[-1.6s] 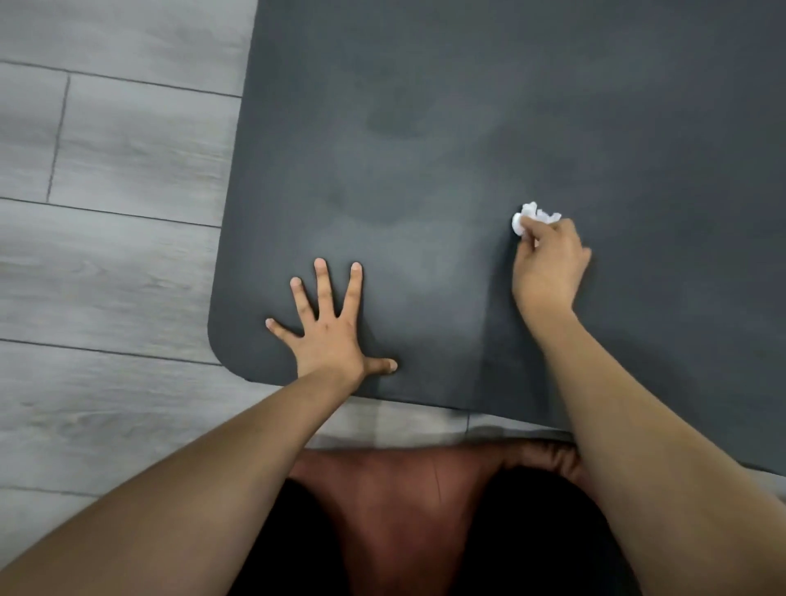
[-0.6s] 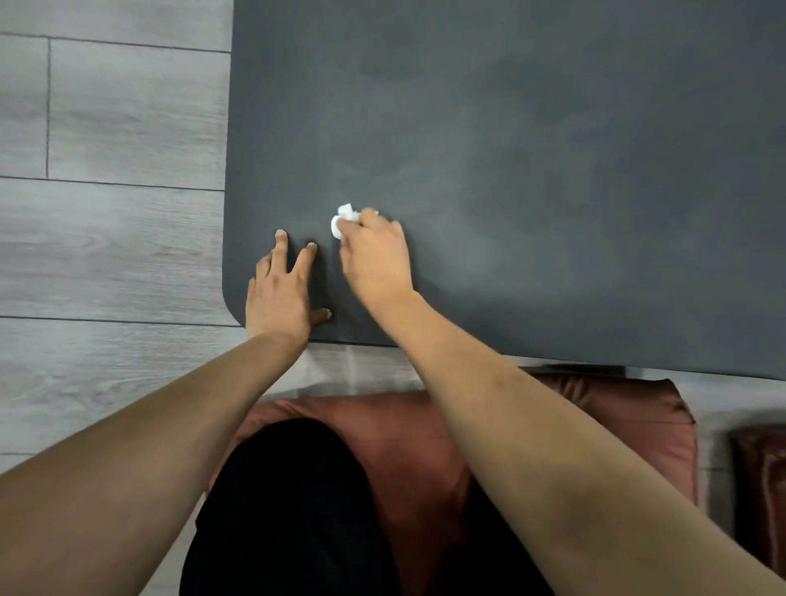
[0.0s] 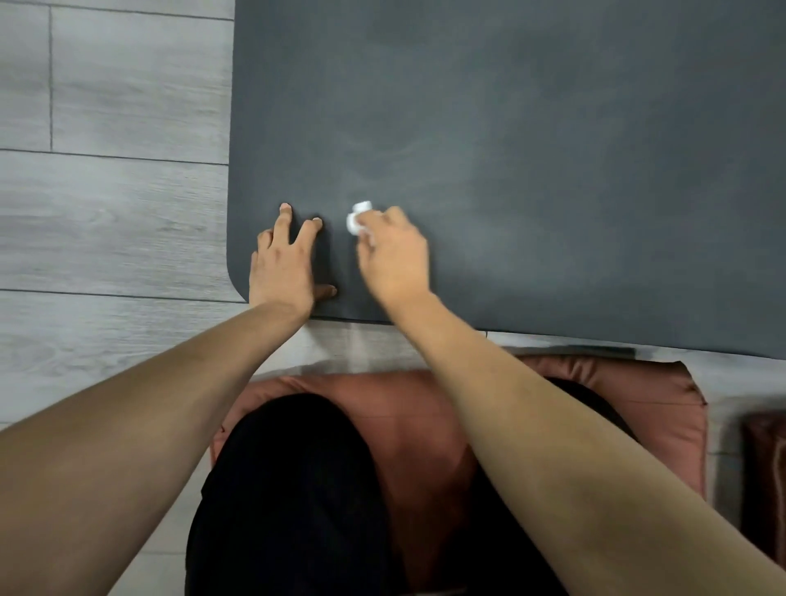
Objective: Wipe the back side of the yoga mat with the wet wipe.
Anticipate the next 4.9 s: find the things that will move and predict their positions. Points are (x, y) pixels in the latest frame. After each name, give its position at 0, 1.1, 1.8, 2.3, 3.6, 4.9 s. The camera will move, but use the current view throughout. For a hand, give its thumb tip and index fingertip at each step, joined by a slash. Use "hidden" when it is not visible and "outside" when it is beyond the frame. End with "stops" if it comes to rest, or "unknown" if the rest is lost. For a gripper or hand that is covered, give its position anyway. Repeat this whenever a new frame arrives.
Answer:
white wet wipe: (359, 216) (459, 264) (450, 224) (456, 206) (333, 200) (443, 212)
right hand: (371, 248)/(366, 226) (463, 282)/(458, 263) (451, 217)/(452, 204) (480, 217)/(465, 198) (359, 190)/(351, 191) (469, 217)/(459, 209)

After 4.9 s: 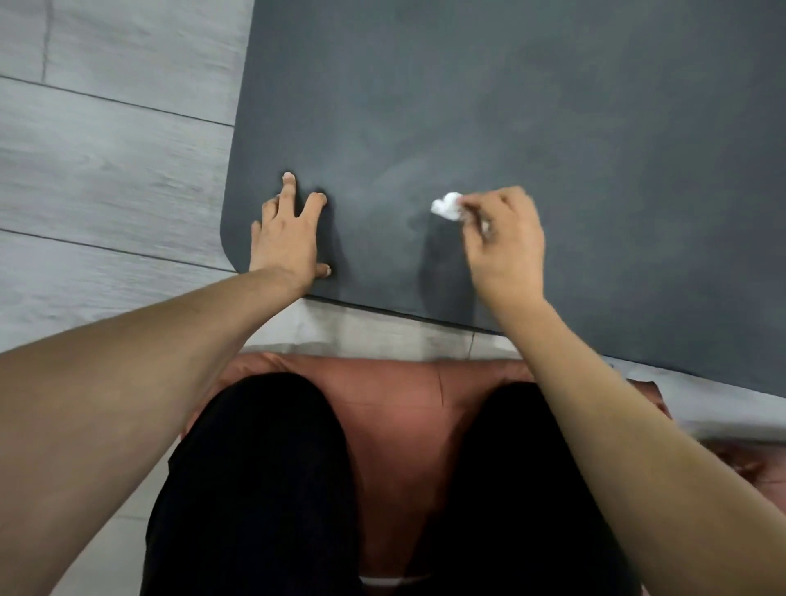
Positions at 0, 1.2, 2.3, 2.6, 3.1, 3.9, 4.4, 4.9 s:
white wet wipe: (448, 206) outside outside outside outside outside outside outside
left hand: (323, 273)/(315, 204) outside outside outside outside (341, 41)/outside (342, 48)/outside (342, 48)/outside
right hand: (474, 216)/(465, 206) outside outside outside outside outside outside outside

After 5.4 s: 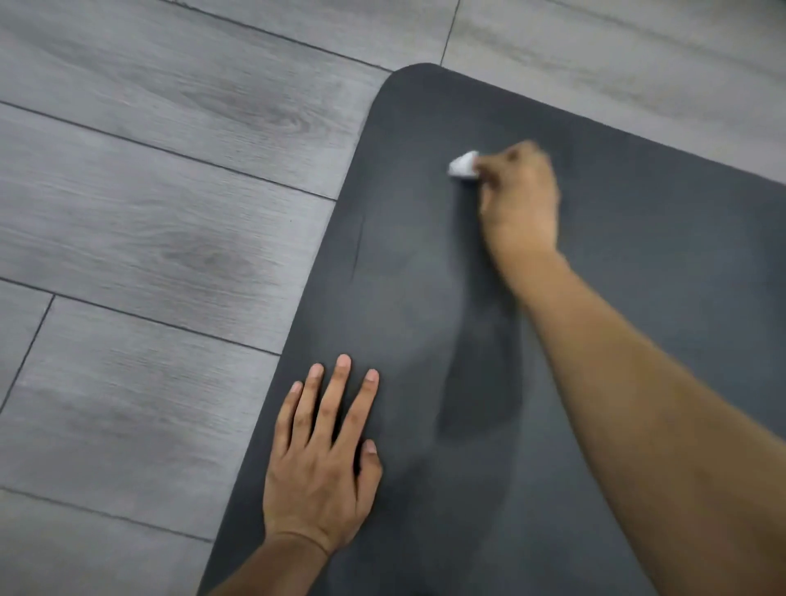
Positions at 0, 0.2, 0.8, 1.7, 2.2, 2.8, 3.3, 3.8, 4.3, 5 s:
white wet wipe: (464, 166) (421, 197) (403, 266) (400, 194) (377, 281) (410, 308) (387, 397) (499, 343) (381, 333) (237, 471)
left hand: (362, 441)/(363, 374) (362, 442)/(363, 374) (361, 437)/(362, 372) (316, 573)/(310, 502) (317, 574)/(309, 502) (316, 575)/(310, 504) (315, 575)/(311, 504) outside/(324, 536) outside/(320, 541) outside/(326, 526)
right hand: (492, 171)/(473, 160) (442, 213)/(426, 200) (433, 278)/(415, 262) (425, 207)/(411, 191) (412, 291)/(394, 276) (444, 321)/(426, 304) (412, 409)/(397, 391) (520, 366)/(512, 344) (411, 349)/(408, 340) (259, 483)/(249, 466)

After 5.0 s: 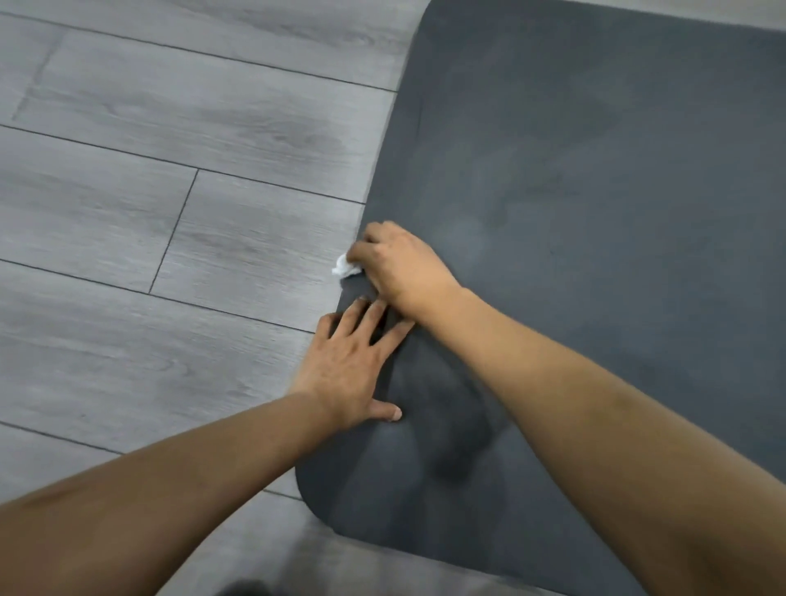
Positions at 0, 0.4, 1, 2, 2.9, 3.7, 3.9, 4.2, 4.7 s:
white wet wipe: (346, 265) (419, 270) (413, 269) (370, 279) (383, 367) (494, 273) (365, 393) (391, 299) (469, 386)
left hand: (407, 404)/(415, 305) (407, 407)/(415, 301) (387, 415)/(394, 379) (373, 471)/(375, 426) (376, 506)/(383, 424) (318, 363)/(352, 348) (318, 333)/(351, 306) (335, 315)/(368, 299) (370, 364)/(351, 318)
right hand: (364, 272)/(353, 267) (442, 277)/(432, 273) (437, 269)/(433, 268) (393, 278)/(395, 278) (415, 365)/(416, 369) (524, 283)/(517, 275) (394, 406)/(386, 403) (417, 299)/(410, 292) (497, 405)/(492, 397)

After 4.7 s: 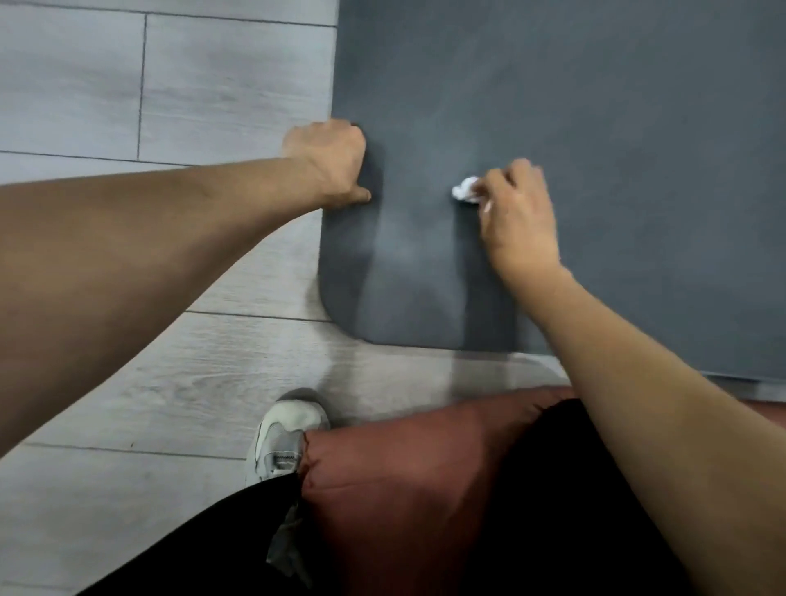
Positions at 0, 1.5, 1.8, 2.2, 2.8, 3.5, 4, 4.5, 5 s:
white wet wipe: (467, 190) (467, 105) (418, 150) (475, 53) (439, 110) (429, 311) (395, 340) (333, 189) (425, 17)
left hand: (370, 192)/(344, 151) (387, 255)/(379, 139) (390, 257)/(381, 139) (391, 255)/(380, 136) (342, 200)/(365, 138) (352, 252)/(349, 178) (339, 296)/(345, 263) (359, 260)/(350, 258) (402, 142)/(401, 87)
right hand: (494, 201)/(489, 197) (494, 101)/(489, 99) (442, 164)/(436, 146) (505, 50)/(500, 44) (469, 114)/(458, 105) (464, 320)/(450, 311) (408, 326)/(409, 332) (350, 179)/(343, 182) (450, 7)/(444, 18)

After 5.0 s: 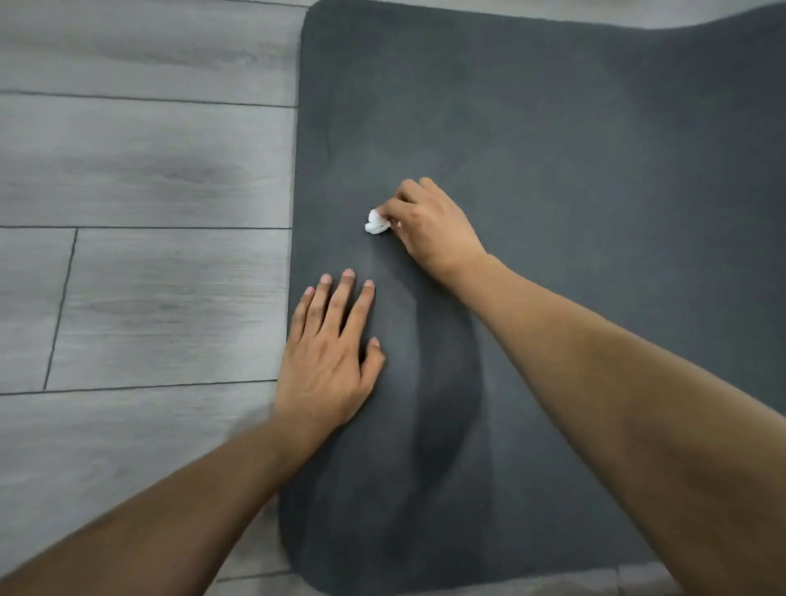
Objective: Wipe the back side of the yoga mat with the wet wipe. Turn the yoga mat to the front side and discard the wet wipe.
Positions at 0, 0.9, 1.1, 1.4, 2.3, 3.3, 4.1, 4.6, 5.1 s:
white wet wipe: (377, 222) (390, 287) (529, 263) (473, 332) (375, 339) (435, 209) outside hidden hidden
dark gray yoga mat: (583, 258) (583, 258) (583, 258) (583, 258) (596, 285) (626, 278) (510, 180) outside hidden
left hand: (367, 339)/(360, 285) (365, 337)/(360, 283) (366, 337)/(361, 284) (336, 330)/(346, 289) (315, 375)/(304, 365) (303, 267)/(320, 265) outside unknown
right hand: (401, 216)/(395, 220) (418, 289)/(398, 281) (558, 275)/(540, 262) (490, 353)/(494, 341) (322, 326)/(315, 329) (384, 189)/(348, 169) outside unknown

